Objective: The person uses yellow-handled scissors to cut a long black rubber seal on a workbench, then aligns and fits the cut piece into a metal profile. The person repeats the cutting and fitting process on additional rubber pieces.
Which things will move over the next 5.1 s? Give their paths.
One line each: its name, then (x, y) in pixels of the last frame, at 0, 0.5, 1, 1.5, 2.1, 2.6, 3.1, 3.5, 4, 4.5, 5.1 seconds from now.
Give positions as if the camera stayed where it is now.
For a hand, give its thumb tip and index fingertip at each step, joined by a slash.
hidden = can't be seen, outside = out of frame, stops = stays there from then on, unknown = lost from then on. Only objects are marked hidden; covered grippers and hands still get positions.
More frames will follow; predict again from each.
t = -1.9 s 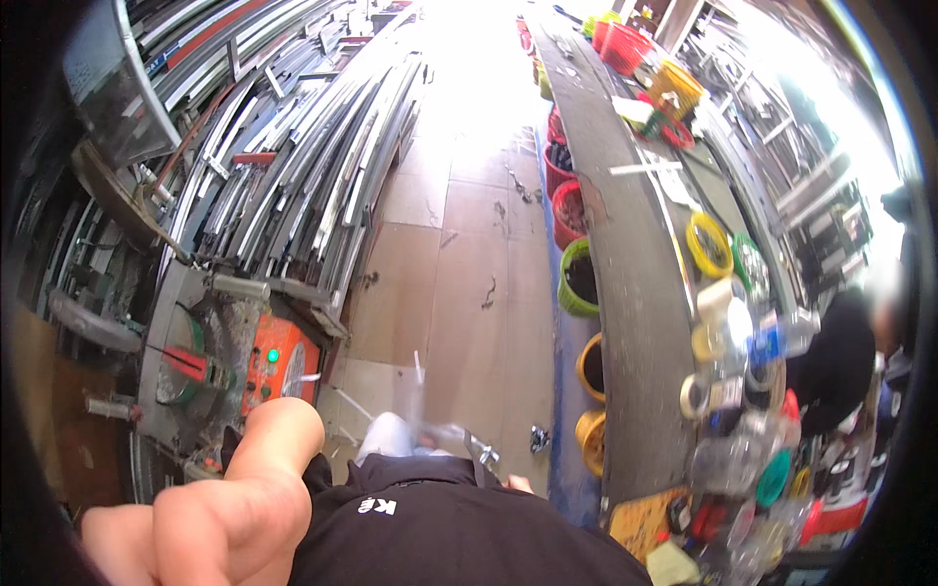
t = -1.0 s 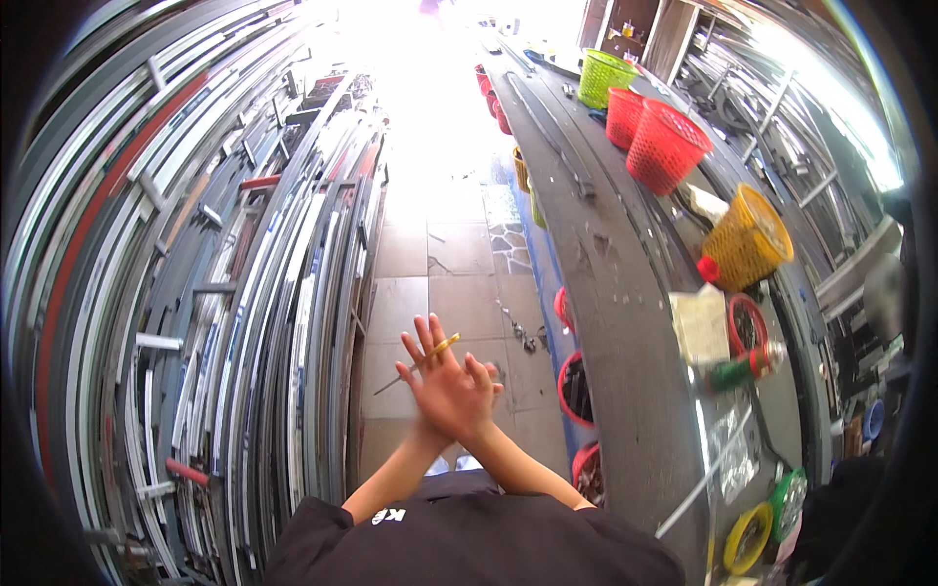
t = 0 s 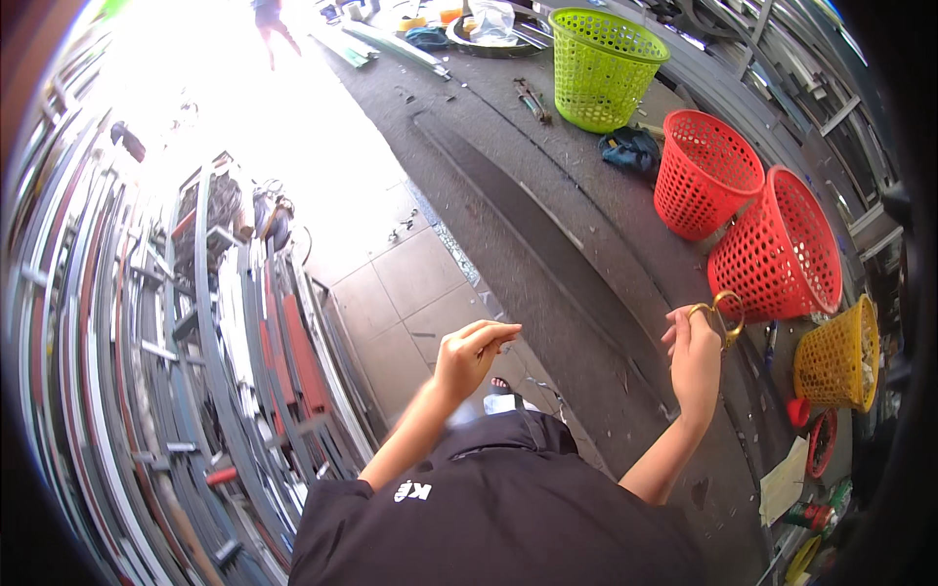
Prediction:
yellow-handled scissors: (718, 316) (673, 297) stops
long black pleated strip: (539, 234) (539, 234) (539, 234) (539, 234) (539, 234) (573, 287) (544, 309) (533, 321) (549, 314) (544, 296) (548, 275)
thin grey cord: (680, 409) (680, 409) (680, 409) (680, 409) (680, 409) (680, 409) (658, 430) (651, 450) (594, 443) (595, 418) (653, 412)
left hand: (503, 330)/(518, 321) (551, 289)/(559, 286) (585, 364)/(596, 371) (643, 490)/(656, 490) (645, 472)/(666, 463) (638, 381)/(651, 356) (611, 390)/(626, 386) (598, 403)/(627, 395) (614, 403)/(647, 390) (609, 381)/(636, 371) (615, 371)/(646, 358)
right hand: (681, 308)/(673, 319) (629, 384)/(632, 382) (526, 491)/(533, 503) (660, 516)/(664, 527) (654, 519)/(654, 526) (504, 521)/(497, 525) (526, 523)/(516, 523) (707, 490)/(680, 437) outside outside (680, 492)/(670, 492)

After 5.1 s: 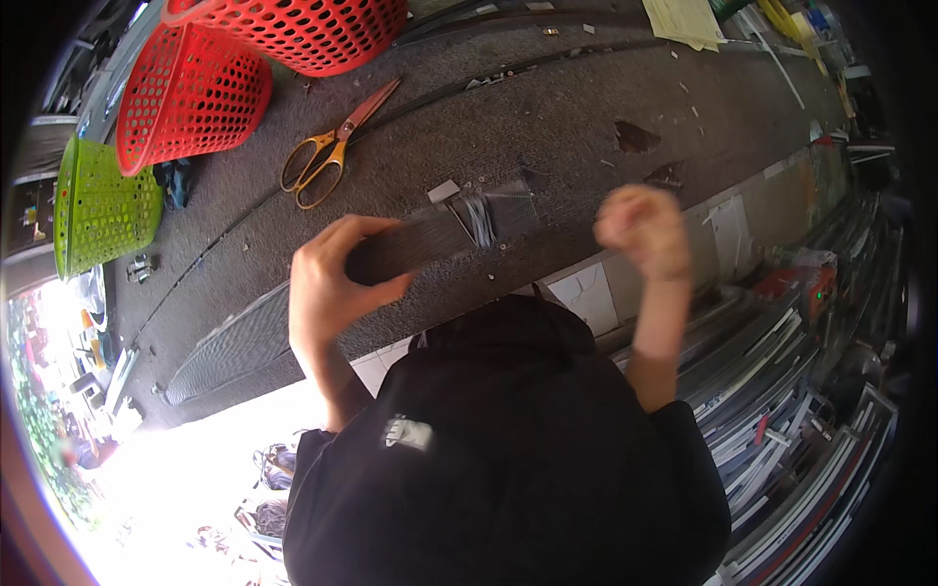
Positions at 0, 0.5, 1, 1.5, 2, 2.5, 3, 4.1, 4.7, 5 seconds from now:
long black pleated strip: (300, 300) (310, 300) (237, 335) (309, 300) hidden hidden hidden (277, 318) stops
thin grey cord: (479, 218) (593, 234) (577, 161) (645, 149) hidden hidden hidden hidden hidden hidden
left hand: (404, 276)/(393, 230) (389, 288)/(389, 246) (319, 307)/(300, 262) (447, 173)/(413, 150) (716, 152)/(695, 153) (798, 140)/(795, 130) (852, 166)/(843, 165) (805, 343)/(794, 313) (603, 468)/(601, 442) (463, 392)/(475, 361)
right hand: (619, 210)/(611, 225) (807, 167)/(802, 166) (870, 147)/(869, 149) (868, 120)/(866, 126) (860, 109)/(859, 114) (844, 112)/(843, 106) (780, 131)/(776, 125) (642, 276)/(632, 270) (473, 386)/(467, 386) (354, 228)/(352, 219)

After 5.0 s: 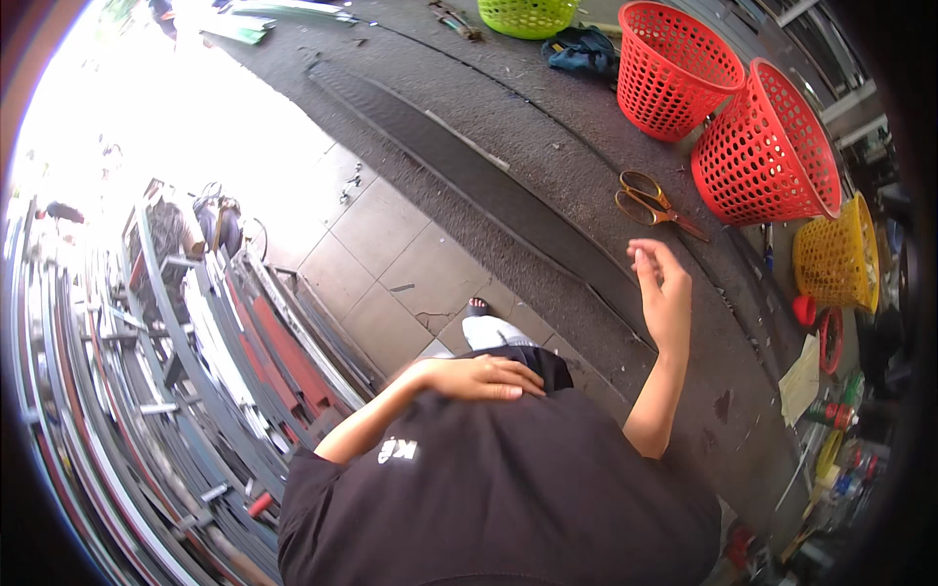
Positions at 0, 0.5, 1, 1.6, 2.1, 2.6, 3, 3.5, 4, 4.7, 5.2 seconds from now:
yellow-handled scissors: (660, 209) (663, 235) (669, 309) (702, 428) (678, 420) (664, 423) (659, 429) (660, 430) (665, 409) (664, 406) (671, 424)
long black pleated strip: (476, 176) (476, 176) (476, 176) (476, 176) (520, 247) (521, 250) (526, 245) stops
left hand: (519, 393)/(538, 388) (446, 285)/(445, 287) (475, 268)/(469, 261) (584, 397)/(582, 384) (625, 353)/(635, 346) (621, 354)/(635, 348) (640, 349)/(641, 342) (633, 365)/(646, 343) (615, 361)/(639, 352) (611, 359)/(628, 340) (624, 361)/(645, 346)
right hand: (635, 253)/(630, 246) (638, 246)/(658, 252) (647, 301)/(641, 313) (710, 444)/(668, 441) (685, 430)/(652, 447) (664, 425)/(641, 451) (668, 435)/(644, 463) (680, 430)/(650, 467) (686, 399)/(669, 443) (684, 399)/(680, 436) (691, 422)/(667, 459)

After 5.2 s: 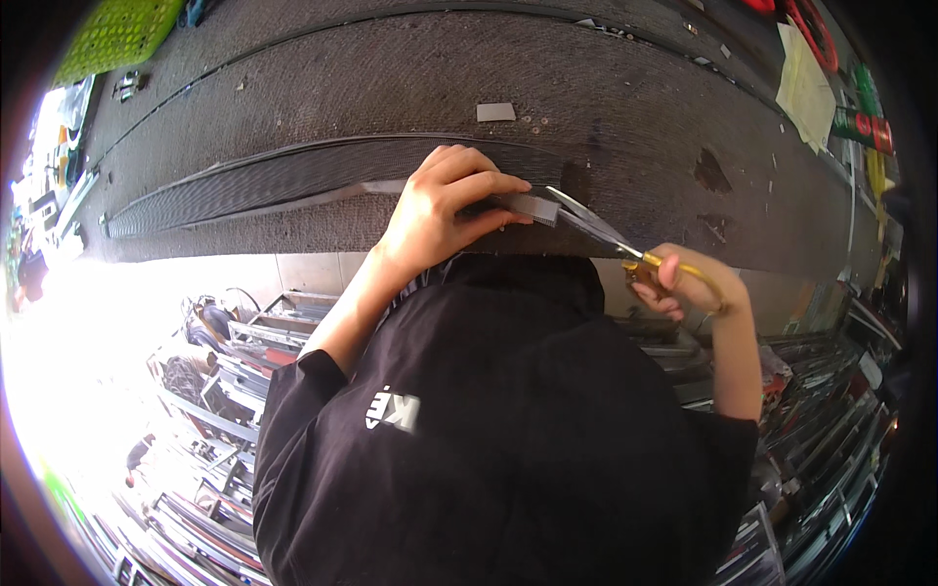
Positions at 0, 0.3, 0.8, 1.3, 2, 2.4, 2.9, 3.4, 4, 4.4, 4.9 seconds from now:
yellow-handled scissors: (635, 253) (566, 276) (535, 257) (537, 258) (674, 221) (654, 208) (645, 200) (650, 174) (641, 172) (644, 187) (570, 234)
long black pleated strip: (325, 173) (328, 173) (330, 169) (335, 168) (315, 176) (327, 170) (330, 176) (323, 180) (317, 182) (314, 191) (285, 176)
left hand: (508, 214)/(517, 182) (521, 204)/(526, 161) (521, 215)/(524, 180) (519, 214)/(526, 180) (519, 138)/(514, 132) (514, 133)/(510, 122) (511, 153)/(511, 135) (528, 182)/(510, 137) (512, 191)/(508, 134) (505, 189)/(508, 134) (471, 169)/(482, 136)
right hand: (651, 256)/(657, 297) (544, 317)/(569, 313) (483, 281)/(531, 291) (507, 258)/(526, 285) (649, 226)/(631, 246) (689, 194)/(663, 276) (676, 157)/(673, 267) (672, 133)/(694, 230) (666, 130)/(694, 218) (663, 166)/(687, 231) (598, 228)/(575, 285)

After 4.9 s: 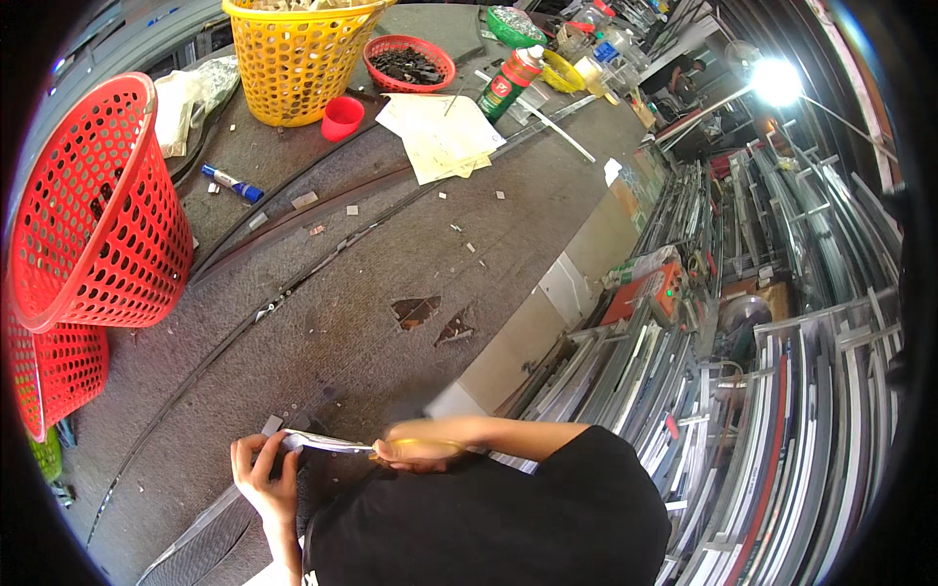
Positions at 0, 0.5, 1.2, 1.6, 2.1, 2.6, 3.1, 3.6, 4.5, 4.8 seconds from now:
yellow-handled scissors: (369, 448) (335, 454) (341, 434) (392, 395) (271, 463) (262, 461) (252, 417) (290, 485) outside outside
long black pleated strip: (213, 530) (208, 535) (228, 534) (219, 522) (197, 533) (170, 519) (145, 527) (159, 528) (167, 579) (150, 562)
left hand: (293, 456)/(279, 436) (294, 444)/(281, 430) (302, 438)/(288, 427) (298, 435)/(271, 410) outside unknown
right hand: (373, 438)/(410, 463) (331, 494)/(371, 463) (351, 454)/(374, 454) (372, 417)/(396, 421) (283, 461)/(275, 449) (276, 465)/(261, 455) (272, 416)/(256, 422) (266, 465)/(272, 468) unknown

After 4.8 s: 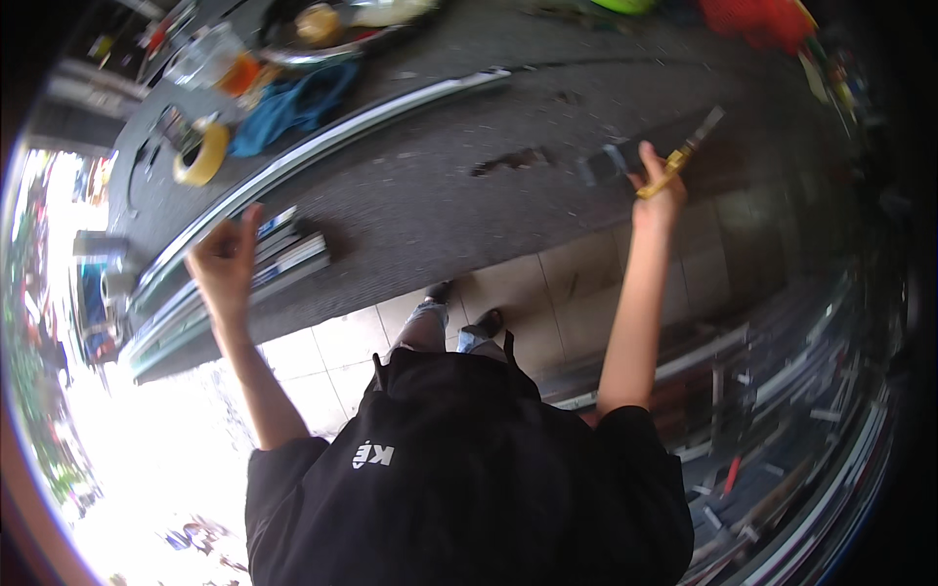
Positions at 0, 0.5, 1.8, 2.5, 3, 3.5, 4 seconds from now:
yellow-handled scissors: (679, 157) (680, 118) (683, 115) (682, 132) (669, 110) (581, 86) (605, 66)
long black pleated strip: (689, 129) (700, 97) (702, 90) (694, 99) (673, 70) (661, 83) (677, 76)
left hand: (241, 210)/(236, 251) (106, 328)/(104, 324) (88, 305)/(86, 297) (571, 137)/(565, 113) (200, 184)/(206, 209) (155, 248)/(160, 255) (95, 337)/(96, 333)
right hand: (641, 140)/(655, 152) (646, 91)/(661, 101) (646, 92)/(665, 103) (650, 106)/(663, 114) (623, 113)/(630, 115) (605, 110)/(616, 88) (622, 97)/(640, 88)

